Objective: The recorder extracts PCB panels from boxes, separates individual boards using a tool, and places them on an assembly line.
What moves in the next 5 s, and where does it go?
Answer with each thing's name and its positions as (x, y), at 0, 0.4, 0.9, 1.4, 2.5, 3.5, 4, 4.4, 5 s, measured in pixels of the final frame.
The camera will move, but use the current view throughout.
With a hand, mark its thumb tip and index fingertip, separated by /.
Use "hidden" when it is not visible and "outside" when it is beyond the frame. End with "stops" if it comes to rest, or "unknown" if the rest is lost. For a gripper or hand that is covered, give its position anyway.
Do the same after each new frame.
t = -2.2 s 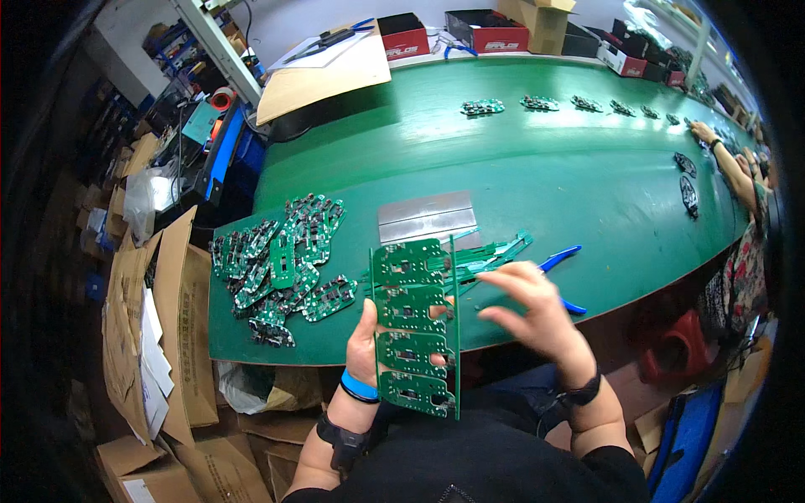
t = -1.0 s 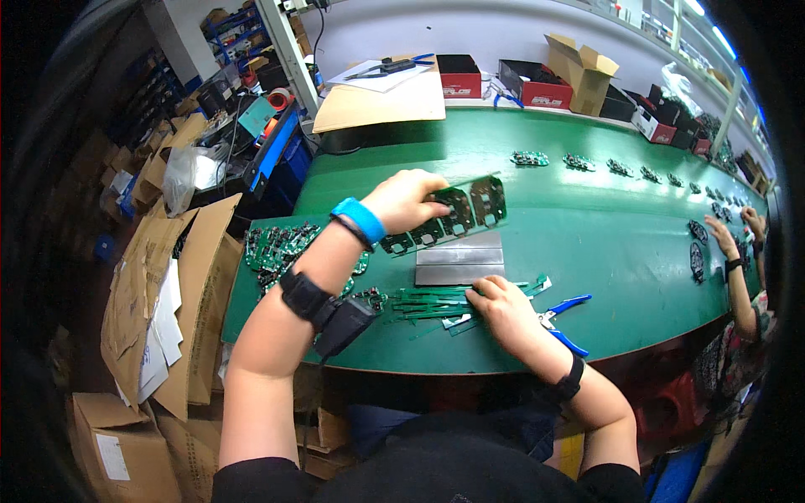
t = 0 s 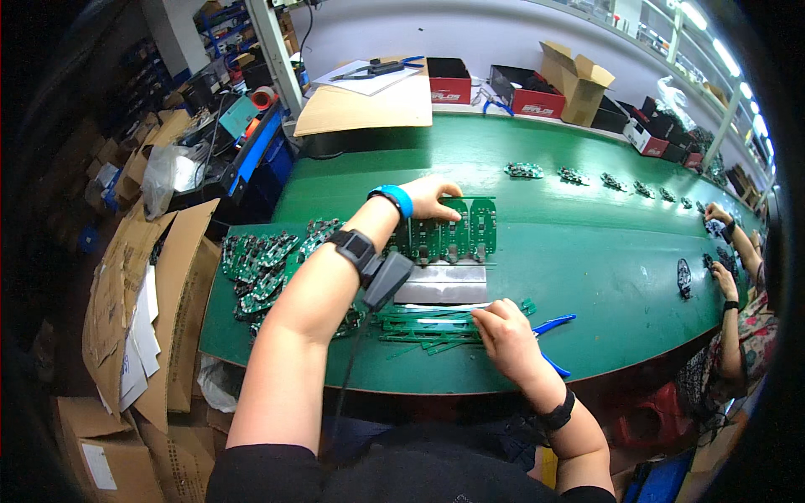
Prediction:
green four-board PCB panel: (445, 231) (433, 229) (422, 242) (429, 253) (441, 243) hidden hidden hidden hidden
small green circuit board: hidden hidden hidden hidden hidden (439, 214) (471, 162) (491, 170) (501, 168)
small green circuit board: hidden hidden hidden hidden hidden (406, 235) (449, 191) (476, 196) (432, 172)
small green circuit board: hidden hidden hidden hidden hidden (482, 271) (552, 266) (567, 249) (552, 250)
small green circuit board: hidden hidden hidden hidden hidden (510, 294) (577, 278) (585, 267) (571, 268)
left hand: (460, 218)/(459, 195) (446, 210)/(444, 206) (433, 210)/(430, 216) (423, 190)/(437, 228) (433, 217)/(426, 216) (427, 196)/(418, 197) (455, 159)/(444, 162) (469, 166)/(452, 165) (427, 146)/(420, 153)
right hand: (474, 321)/(478, 317) (502, 266)/(499, 264) (513, 311)/(517, 308) (477, 258)/(476, 247) (459, 221)/(465, 219) (480, 268)/(473, 240) (549, 256)/(535, 245) (563, 245)/(555, 232) (551, 249)/(544, 235)

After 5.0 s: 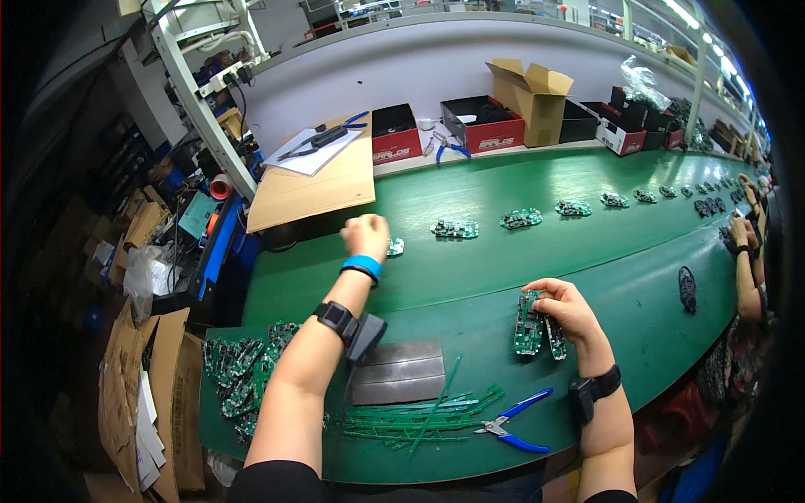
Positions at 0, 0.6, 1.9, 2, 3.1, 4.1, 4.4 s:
small green circuit board: (528, 323) (366, 253) (331, 263) stops
small green circuit board: (555, 334) (541, 339) (477, 325) (408, 275) (283, 276) stops
bunch of green PCB edge strips: (418, 419) (418, 419) (418, 419) (418, 419) (419, 412) (399, 421) (397, 428)
blue-handled cutting pliers: (506, 426) (506, 426) (506, 426) (506, 426) (496, 422) (409, 369) (409, 369)
left hand: (382, 215)/(378, 222) (358, 244)/(351, 237) (475, 319)/(489, 281) (409, 265)/(404, 237) (436, 436)/(424, 393) (425, 460)/(436, 450) (434, 449)/(443, 437)
right hand: (534, 306)/(524, 291) (523, 305)/(515, 296) (508, 315)/(511, 282) (513, 314)/(514, 287) (515, 445)/(513, 384) (438, 431)/(418, 398) (444, 432)/(421, 412)

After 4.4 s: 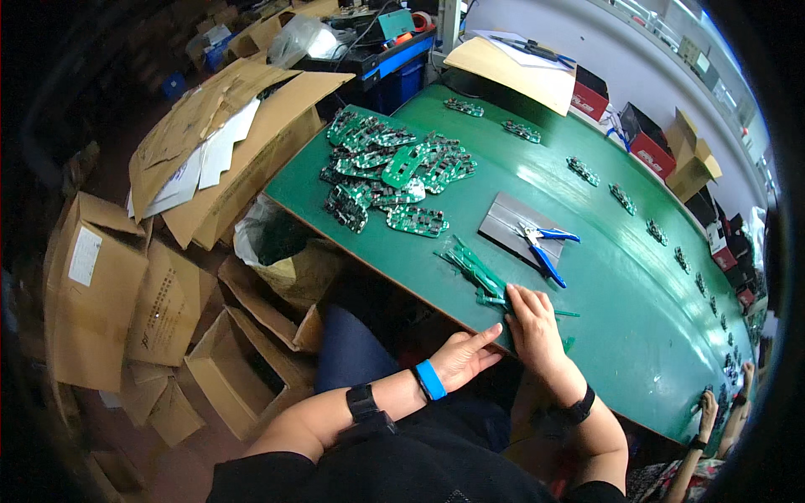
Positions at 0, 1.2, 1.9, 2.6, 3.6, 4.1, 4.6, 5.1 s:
stack of green PCB panels: hidden (226, 358) (226, 358) (226, 358) (226, 358) (249, 347) stops
yellow woven scrap sack: (287, 251) hidden (298, 254) stops
left hand: (494, 328)/(502, 325) (278, 236)/(270, 237) (300, 325)/(297, 316) (263, 363)/(267, 362) (275, 373)/(275, 375) (290, 377)/(279, 380) stops
right hand: (508, 320)/(511, 285) (349, 315)/(339, 309) (346, 285)/(341, 285) (362, 243)/(354, 224) (343, 271)/(347, 264) (368, 330)/(402, 313) (366, 333)/(394, 300) (368, 334)/(396, 303)

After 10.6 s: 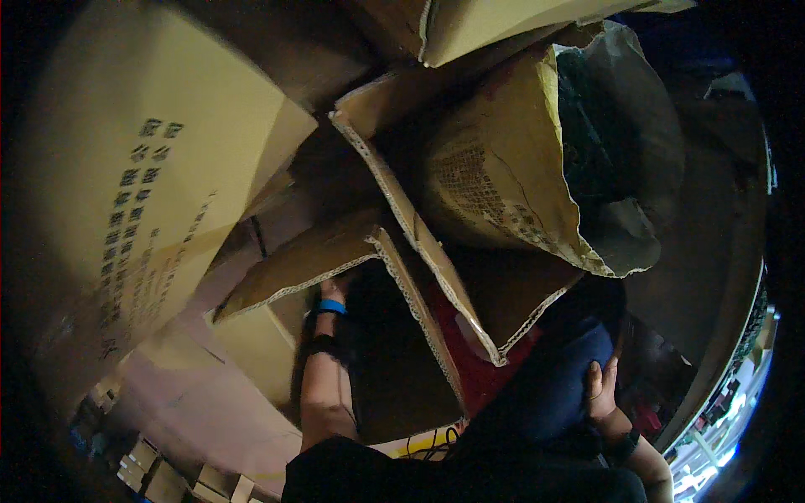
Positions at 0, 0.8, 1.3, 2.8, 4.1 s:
blue-handled cutting pliers: hidden hidden (675, 433) (675, 433) (636, 458)
stack of green PCB panels: hidden (369, 325) (433, 313) (626, 437) (624, 435)
right hand: (589, 363)/(613, 334) (564, 315)/(582, 281) (468, 375)/(492, 290) (604, 491)/(612, 477) (612, 416)/(627, 388)

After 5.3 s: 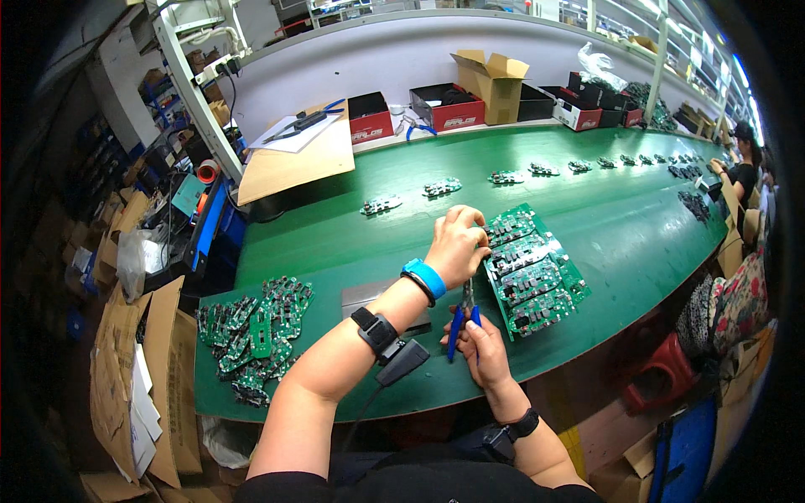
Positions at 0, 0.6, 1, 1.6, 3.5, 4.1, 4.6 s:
blue-handled cutting pliers: (467, 317) (537, 403) (639, 309) (640, 306) (342, 369) (347, 366) (350, 366)
green four-board PCB panel: (528, 269) (516, 270) (513, 271) (450, 280) (367, 385) stops
left hand: (487, 252)/(482, 249) (478, 270)/(469, 287) (472, 272)/(465, 285) (396, 277)/(408, 271) (335, 372)/(358, 347) (339, 372)/(361, 347) (342, 374)/(363, 350)
right hand: (468, 322)/(453, 307) (507, 422)/(485, 386) (588, 331)/(593, 300) (590, 316)/(593, 303) (417, 368)/(402, 327) (421, 367)/(406, 327) (424, 368)/(409, 327)

